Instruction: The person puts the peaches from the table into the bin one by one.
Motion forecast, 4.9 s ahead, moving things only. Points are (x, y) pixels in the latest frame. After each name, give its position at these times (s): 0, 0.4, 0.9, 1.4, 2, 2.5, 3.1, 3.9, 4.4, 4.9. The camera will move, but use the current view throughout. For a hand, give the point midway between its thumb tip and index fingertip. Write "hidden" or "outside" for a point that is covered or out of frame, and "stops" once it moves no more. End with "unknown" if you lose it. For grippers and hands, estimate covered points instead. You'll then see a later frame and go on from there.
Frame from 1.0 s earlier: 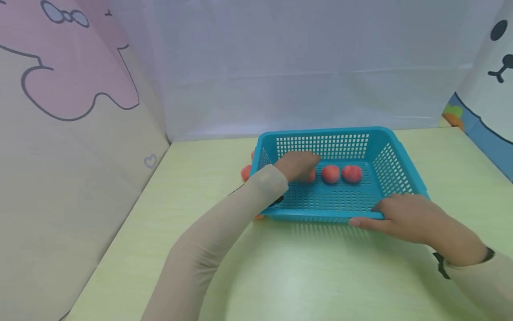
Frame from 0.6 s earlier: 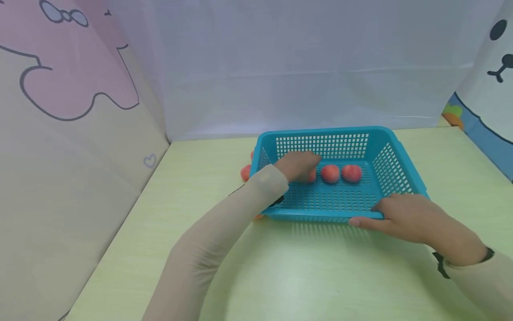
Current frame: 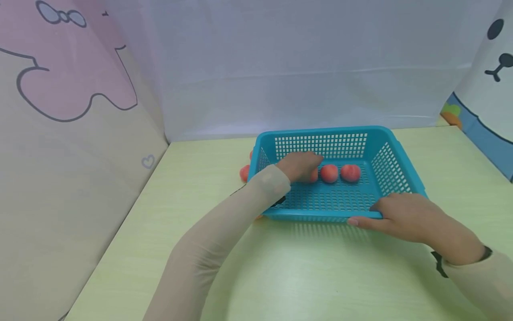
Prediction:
left hand: (316, 169) (316, 170) (316, 170) (316, 164) (296, 140) (231, 139) (233, 169) (253, 203) (255, 214) (257, 214)

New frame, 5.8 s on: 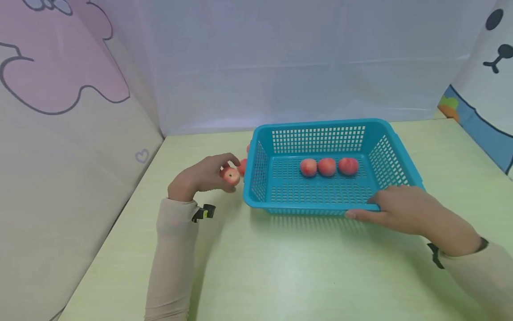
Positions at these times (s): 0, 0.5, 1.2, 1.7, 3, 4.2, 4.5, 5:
pale pink peach: (231, 177) (236, 164) (239, 164) (241, 162) (249, 149) (258, 158) (257, 156) (260, 153)
left hand: (236, 179) (242, 168) (247, 170) (252, 167) (251, 145) (264, 161) (264, 159) (268, 156)

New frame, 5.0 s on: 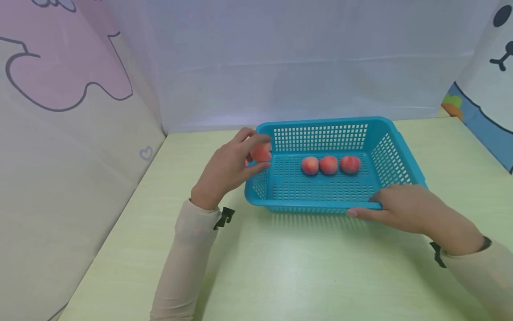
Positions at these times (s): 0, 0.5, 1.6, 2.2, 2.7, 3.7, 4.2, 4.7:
pale pink peach: (261, 152) (264, 151) (262, 152) (266, 132) (289, 144) (292, 165) stops
left hand: (269, 154) (271, 152) (268, 154) (272, 137) (292, 150) (299, 165) stops

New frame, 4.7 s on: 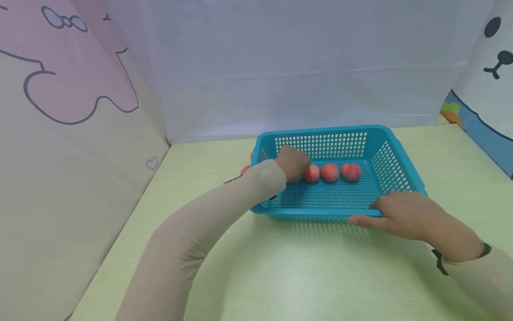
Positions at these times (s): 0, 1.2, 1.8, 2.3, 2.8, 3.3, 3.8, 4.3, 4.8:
left hand: (299, 170) (299, 155) (259, 116) (240, 142) (248, 165) (253, 171) (251, 173) stops

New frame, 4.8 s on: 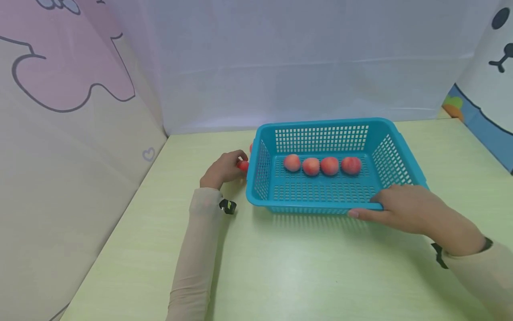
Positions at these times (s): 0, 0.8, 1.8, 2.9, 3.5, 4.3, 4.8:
deep red peach: (243, 166) (238, 155) (240, 140) (259, 140) (293, 147) (295, 169) (295, 180)
left hand: (247, 167) (241, 155) (249, 142) (267, 139) (297, 151) unknown

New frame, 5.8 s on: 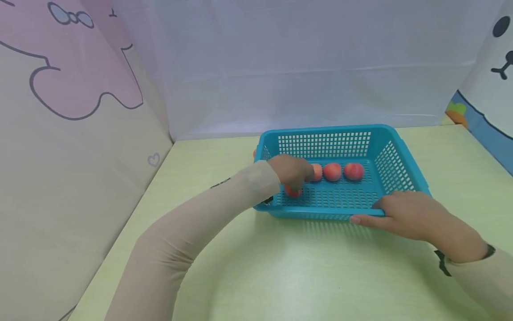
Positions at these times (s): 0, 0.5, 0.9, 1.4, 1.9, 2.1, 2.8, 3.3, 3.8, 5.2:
red and cream peach: hidden hidden hidden hidden hidden hidden (250, 172) (244, 162) (246, 151) (279, 159)
left hand: (303, 186) (300, 151) (253, 132) (247, 157) (259, 178) (260, 181) (254, 176) (250, 161) (252, 151) (285, 158)

